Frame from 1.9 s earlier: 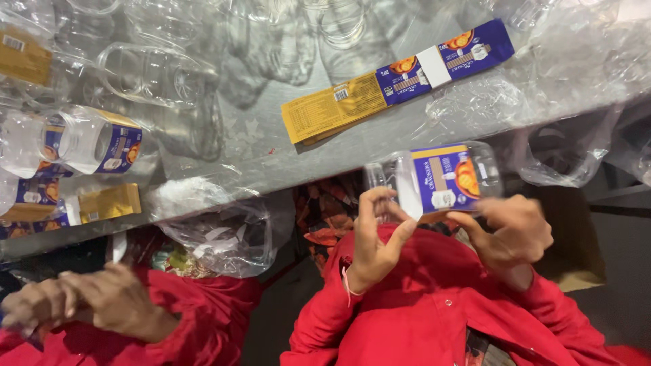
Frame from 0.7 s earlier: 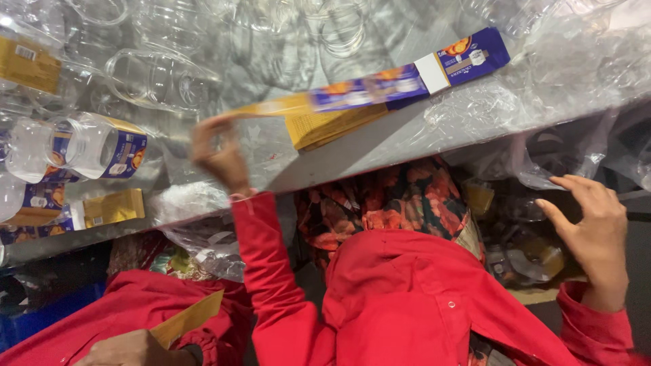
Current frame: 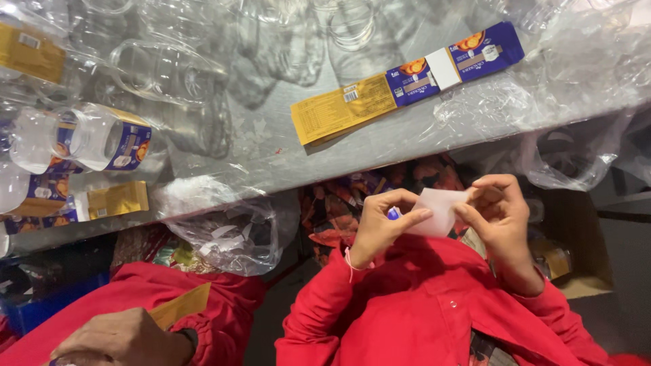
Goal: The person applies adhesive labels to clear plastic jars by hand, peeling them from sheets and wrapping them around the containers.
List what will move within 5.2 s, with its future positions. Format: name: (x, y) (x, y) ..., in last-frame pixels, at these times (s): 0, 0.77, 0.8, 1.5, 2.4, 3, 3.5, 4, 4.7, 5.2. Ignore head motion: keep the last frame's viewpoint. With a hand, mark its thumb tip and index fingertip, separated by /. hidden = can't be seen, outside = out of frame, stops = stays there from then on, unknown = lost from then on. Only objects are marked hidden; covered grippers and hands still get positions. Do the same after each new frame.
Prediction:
clear plastic jar: hidden hidden hidden hidden hidden hidden hidden outside (465, 259) (458, 266)
purple and yellow label: (427, 211) (394, 194) (394, 199) (404, 219) (399, 190) (395, 187) (441, 218) (540, 187) (646, 279) (475, 286)
white backing paper scrap: hidden (522, 210) (510, 215) (411, 187) (510, 155) (577, 133) hidden hidden hidden hidden
left hand: (430, 212)/(427, 198) (404, 215)/(411, 209) (404, 219)/(413, 212) (375, 276)/(328, 184) (428, 229)/(428, 220) (403, 234)/(414, 226) (439, 236)/(448, 230) outside (441, 250)/(431, 222) (440, 284)/(424, 247)
right hand: (457, 206)/(476, 185) (504, 209)/(508, 205) (493, 223)/(503, 210) (419, 207)/(426, 173) (435, 232)/(434, 216) (578, 151)/(582, 139) (501, 215)/(503, 181) (596, 182)/(591, 183) (549, 237)/(567, 211) (495, 278)/(500, 235)

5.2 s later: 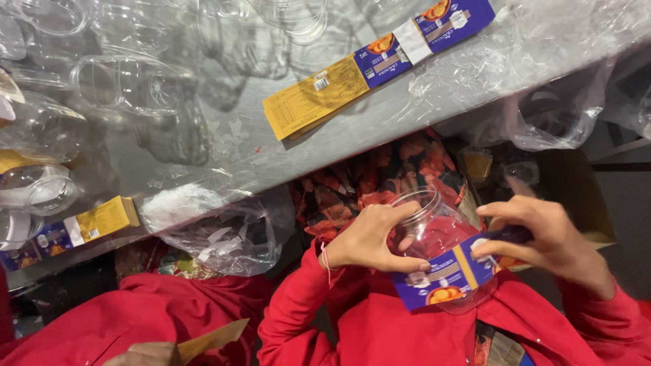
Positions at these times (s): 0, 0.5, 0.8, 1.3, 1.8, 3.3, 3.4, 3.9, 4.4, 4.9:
clear plastic jar: (444, 249) (444, 258) (414, 135) (423, 136) (421, 166) (550, 245) (550, 245) (550, 245) (550, 245) hidden
purple and yellow label: (463, 266) (474, 261) (387, 134) (425, 138) (429, 163) (559, 244) (559, 244) (559, 244) (559, 244) hidden
purple and yellow label: hidden hidden hidden hidden (372, 68) (372, 160) (375, 164) (363, 174) (392, 191) (382, 172)
white backing paper scrap: hidden hidden hidden hidden hidden hidden hidden (431, 189) (445, 181) hidden
left hand: (427, 268)/(409, 232) (405, 275)/(406, 240) (390, 198)/(359, 167) (400, 181)/(378, 162) (411, 209)/(383, 188) (414, 213)/(418, 177) (428, 215)/(427, 189) (426, 210)/(426, 206) (401, 216)/(408, 210) (417, 208)/(407, 182)
right hand: (484, 254)/(485, 211) (498, 261)/(484, 237) (464, 223)/(484, 187) (452, 212)/(460, 193) (435, 190)/(483, 169) (447, 217)/(452, 184) (443, 204)/(451, 176) (436, 206)/(437, 196) (448, 220)/(456, 186) (435, 208)/(443, 163)

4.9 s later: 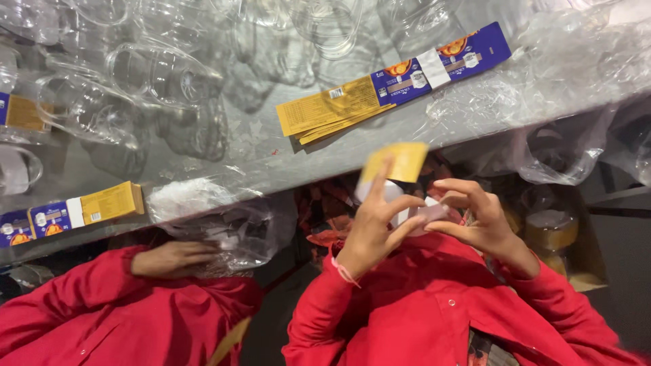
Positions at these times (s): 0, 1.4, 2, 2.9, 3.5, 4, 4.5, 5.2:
clear plastic jar: (419, 20) (419, 20) (419, 20) (461, 268) (460, 275) (481, 224) (513, 246) (435, 155)
purple and yellow label: (392, 183) (425, 211) (535, 183) (479, 280) (488, 289) (442, 207) (542, 244) (445, 153)
left hand: (422, 221)/(415, 195) (415, 224)/(427, 221) outside (440, 261)/(417, 239) (438, 293)/(421, 257) (406, 241)/(392, 202) (445, 285)/(427, 236) (414, 192)/(393, 170)
right hand: (438, 225)/(448, 182) (533, 162)/(551, 138) (567, 180)/(571, 179) (485, 273)/(488, 235) (505, 275)/(509, 244) (468, 265)/(484, 222) (472, 203)/(504, 173) (444, 211)/(459, 200)

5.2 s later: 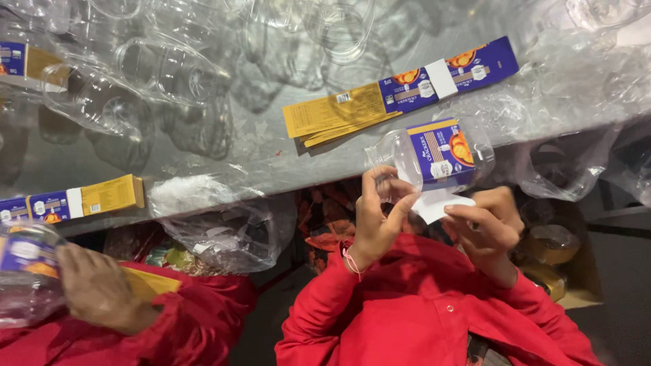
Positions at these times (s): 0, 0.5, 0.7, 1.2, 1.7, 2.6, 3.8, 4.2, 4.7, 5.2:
clear plastic jar: (431, 158) (420, 209) (467, 206) (560, 243) (561, 220) hidden hidden hidden hidden hidden
purple and yellow label: (442, 158) (443, 208) (480, 213) (556, 254) hidden hidden hidden hidden hidden hidden
purple and yellow label: hidden hidden (384, 95) (384, 95) (385, 92) (355, 219) (362, 207) (357, 191) (405, 193) (432, 210)
white backing paper scrap: hidden hidden hidden hidden hidden (423, 217) (482, 195) (475, 211) (467, 229) (473, 196)
left hand: (411, 195)/(392, 173) (417, 242)/(400, 210) (385, 189)/(368, 162) (313, 133)/(313, 117) (281, 108)/(271, 106) (423, 232)/(423, 223) (396, 225)/(401, 220) (363, 214)/(306, 172) (419, 225)/(418, 214) (416, 234)/(419, 226)
right hand: (440, 216)/(455, 205) (434, 232)/(452, 171) (480, 229)/(490, 185) (532, 240)/(580, 236) (549, 203)/(581, 199) (439, 231)/(434, 215) (449, 231)/(464, 202) (426, 210)/(438, 174) (435, 219)/(437, 207) (512, 202)/(501, 200)

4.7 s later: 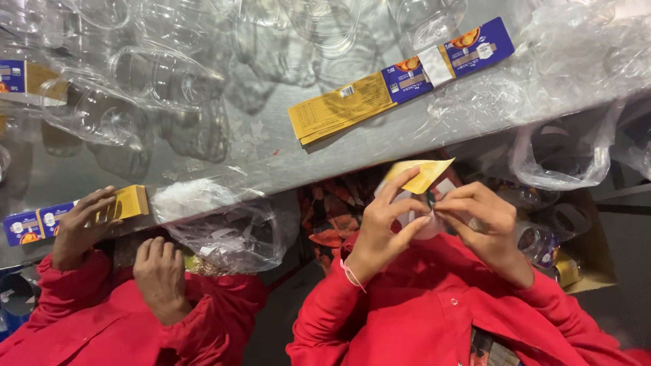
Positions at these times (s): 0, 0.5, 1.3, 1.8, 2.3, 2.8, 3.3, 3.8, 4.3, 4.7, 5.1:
clear plastic jar: (429, 18) (429, 18) (429, 18) (429, 18) (444, 251) (440, 251) (441, 257) (457, 145) (445, 182) (571, 209) (625, 209)
purple and yellow label: (409, 188) (437, 204) (460, 177) (571, 217) (557, 263) (467, 276) (447, 275) (467, 148) (455, 182) (579, 218) (623, 210)
white backing paper scrap: (474, 224) (478, 188) hidden hidden hidden hidden hidden hidden hidden hidden hidden
left hand: (424, 221)/(423, 210) (422, 231)/(425, 223) (424, 157)/(413, 121) outside (435, 255)/(413, 223) (430, 272)/(414, 238) (403, 270)/(406, 233) (441, 193)/(415, 171) (428, 221)/(411, 195) (368, 147)/(347, 109) (330, 138)/(323, 113)
right hand: (440, 214)/(442, 202) (518, 193)/(507, 191) (507, 189)/(500, 183) (618, 193)/(597, 208) (498, 260)/(506, 233) (490, 259)/(500, 232) (477, 261)/(469, 229) (465, 220)/(490, 201) (453, 208)/(496, 174) (584, 225)/(610, 191) (591, 211)/(632, 201)

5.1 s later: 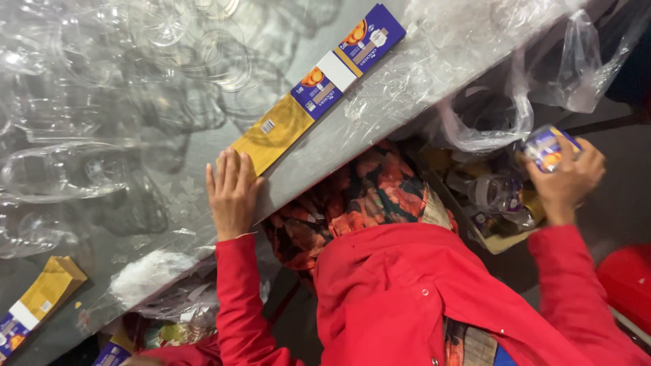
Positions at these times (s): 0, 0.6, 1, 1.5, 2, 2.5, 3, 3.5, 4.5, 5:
purple and yellow label: (303, 102) (293, 116) (229, 172) (308, 186) (311, 199) (319, 205) (298, 221) (329, 208) (307, 207) (314, 202)
white backing paper scrap: hidden hidden hidden hidden hidden (357, 195) (366, 206) (374, 205) (473, 121) hidden
left hand: (260, 175)/(243, 155) (239, 168)/(236, 160) (152, 209)/(124, 208) (373, 224)/(367, 204) (377, 234)/(374, 229) (332, 275)/(337, 265) (333, 246)/(300, 225) (355, 233)/(354, 228) (326, 229)/(322, 224) (317, 217)/(314, 211)
right hand: (521, 162)/(551, 143) (467, 143)/(488, 122) (467, 157)/(472, 149) (384, 209)/(392, 184) (376, 215)/(377, 219) (371, 231)/(365, 205) (376, 226)/(374, 188) (371, 231)/(366, 223) (478, 113)/(485, 93) (453, 110)/(469, 89)

